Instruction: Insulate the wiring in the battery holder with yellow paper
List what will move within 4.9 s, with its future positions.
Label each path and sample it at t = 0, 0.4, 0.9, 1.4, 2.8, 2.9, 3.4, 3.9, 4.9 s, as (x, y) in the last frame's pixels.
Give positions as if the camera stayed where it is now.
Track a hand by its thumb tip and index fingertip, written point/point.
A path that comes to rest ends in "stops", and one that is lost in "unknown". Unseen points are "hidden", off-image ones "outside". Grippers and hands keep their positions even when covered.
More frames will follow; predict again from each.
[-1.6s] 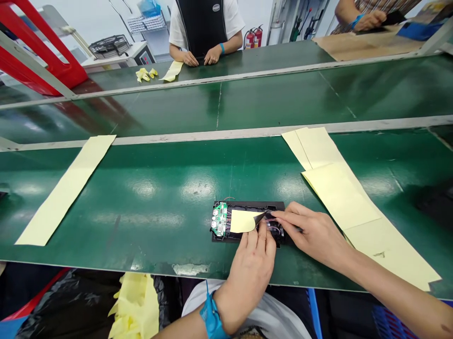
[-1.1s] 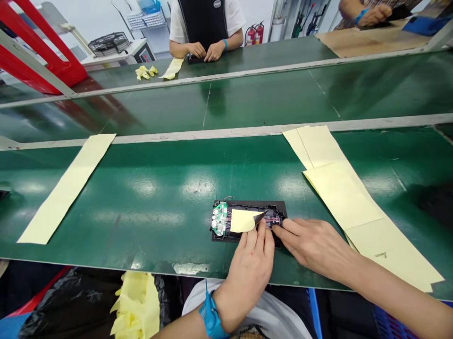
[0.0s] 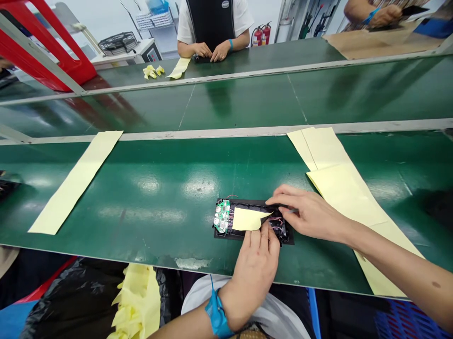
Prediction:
left hand: (268, 245)/(270, 226) (266, 248)/(271, 227) (267, 246)/(271, 227) (269, 247)/(272, 225) (268, 247)/(274, 223) (267, 247)/(274, 223) (268, 247)/(273, 225) (266, 247)/(273, 223) (261, 253)/(271, 235)
right hand: (285, 209)/(269, 208) (311, 224)/(306, 222) (288, 229)/(286, 230) (285, 237)/(269, 220) (293, 255)/(270, 221) (294, 254)/(269, 219) (292, 248)/(276, 216) (297, 257)/(273, 221) (300, 258)/(271, 221)

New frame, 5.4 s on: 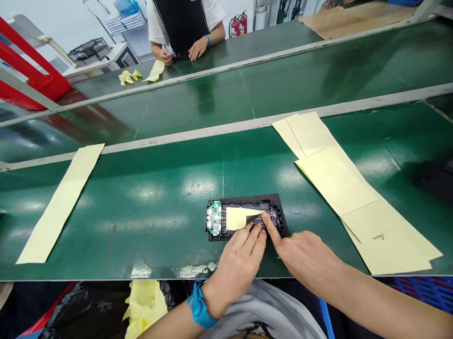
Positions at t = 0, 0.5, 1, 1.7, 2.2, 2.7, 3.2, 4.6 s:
small yellow paper piece: (240, 218) (238, 218) (240, 218) (247, 216) (248, 218) (245, 218) (247, 219) (250, 221)
left hand: (254, 249)/(265, 232) (255, 249)/(265, 233) (260, 251)/(266, 228) (252, 245)/(253, 222) (261, 256)/(258, 224) (272, 263)/(263, 217) (280, 267)/(265, 216) (272, 261)/(271, 227)
right hand: (298, 252)/(265, 215) (298, 250)/(264, 216) (299, 252)/(265, 217) (299, 249)/(265, 217) (296, 248)/(266, 217) (291, 247)/(265, 217) (315, 218)/(285, 200) (280, 227)/(275, 211)

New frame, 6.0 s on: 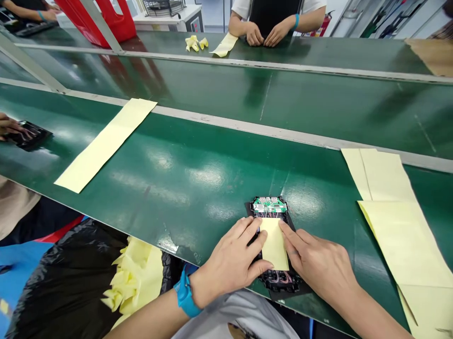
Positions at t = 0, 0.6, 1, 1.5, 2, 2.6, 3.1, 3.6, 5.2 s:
black battery holder with green circuit board: (273, 243) (267, 237) (268, 236) (266, 235) (267, 235) (266, 235) (270, 234) (270, 233) (290, 203)
small yellow paper piece: (273, 244) (264, 237) (270, 227) (270, 223) (270, 224) (270, 229) (272, 224) (272, 224) (294, 202)
left hand: (273, 268)/(267, 235) (251, 236)/(265, 229) (294, 287)/(281, 235) (286, 275)/(280, 235) (291, 283)/(279, 235) (288, 278)/(278, 234) (298, 288)/(279, 226) (296, 284)/(279, 226) (255, 161)/(262, 159)
right hand: (289, 235)/(283, 224) (285, 237)/(283, 229) (289, 217)/(280, 211) (285, 218)/(282, 219) (288, 213)/(273, 213) (280, 214)/(276, 217) (284, 237)/(278, 225) (283, 229)/(278, 219) unknown

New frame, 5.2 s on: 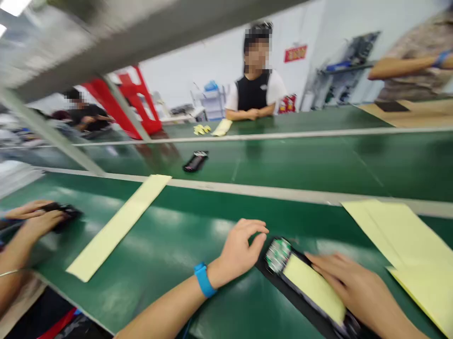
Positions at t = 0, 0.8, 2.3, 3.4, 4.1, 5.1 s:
black battery holder with green circuit board: (310, 286) (318, 329) (312, 322) (320, 325) (320, 326) (313, 321)
small yellow paper piece: (313, 287) (318, 324) (332, 325) (327, 327) (326, 327) (337, 330)
left hand: (261, 233)/(267, 231) (290, 290)/(291, 288) (327, 299)/(335, 306) (308, 292)/(317, 296) (309, 307)/(313, 315) (330, 301)/(335, 314)

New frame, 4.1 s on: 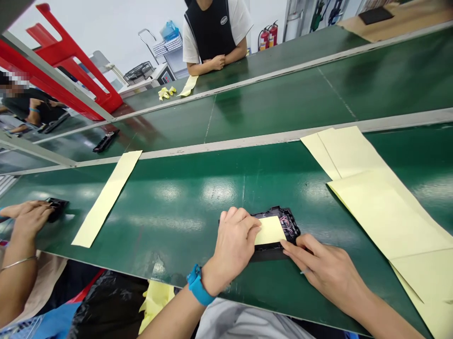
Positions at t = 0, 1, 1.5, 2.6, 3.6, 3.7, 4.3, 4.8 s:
left hand: (256, 222)/(260, 227) (274, 215)/(276, 222) (276, 214)/(275, 220) (287, 259)/(279, 239) (277, 249)/(278, 240) (277, 249)/(278, 240) (278, 248)/(279, 239) (281, 250)/(281, 239)
right hand: (297, 250)/(284, 244) (297, 250)/(283, 243) (298, 248)/(284, 243) (290, 207)/(294, 217) (290, 208)/(288, 218) (290, 207)/(287, 217) (286, 207)/(286, 216) (280, 207)/(285, 217)

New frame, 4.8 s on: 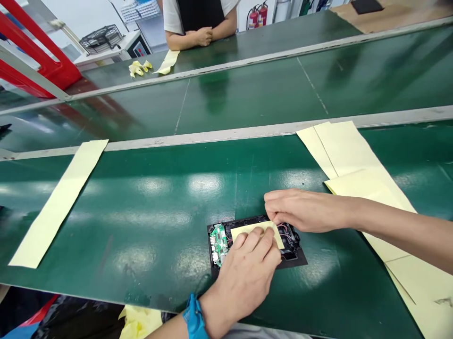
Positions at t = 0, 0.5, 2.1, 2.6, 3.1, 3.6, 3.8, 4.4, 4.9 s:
black battery holder with green circuit board: (254, 242) (252, 237) (252, 245) (246, 243) (241, 255) (236, 249) (236, 245) stops
small yellow paper piece: (256, 234) (272, 238) outside hidden hidden hidden hidden hidden hidden
left hand: (278, 261)/(277, 247) (264, 225)/(272, 228) outside unknown
right hand: (277, 212)/(283, 224) (294, 275)/(286, 261) (286, 261)/(284, 259) (274, 276)/(278, 273) (225, 215)/(219, 214) (237, 226)/(232, 231) (245, 230)/(238, 231) stops

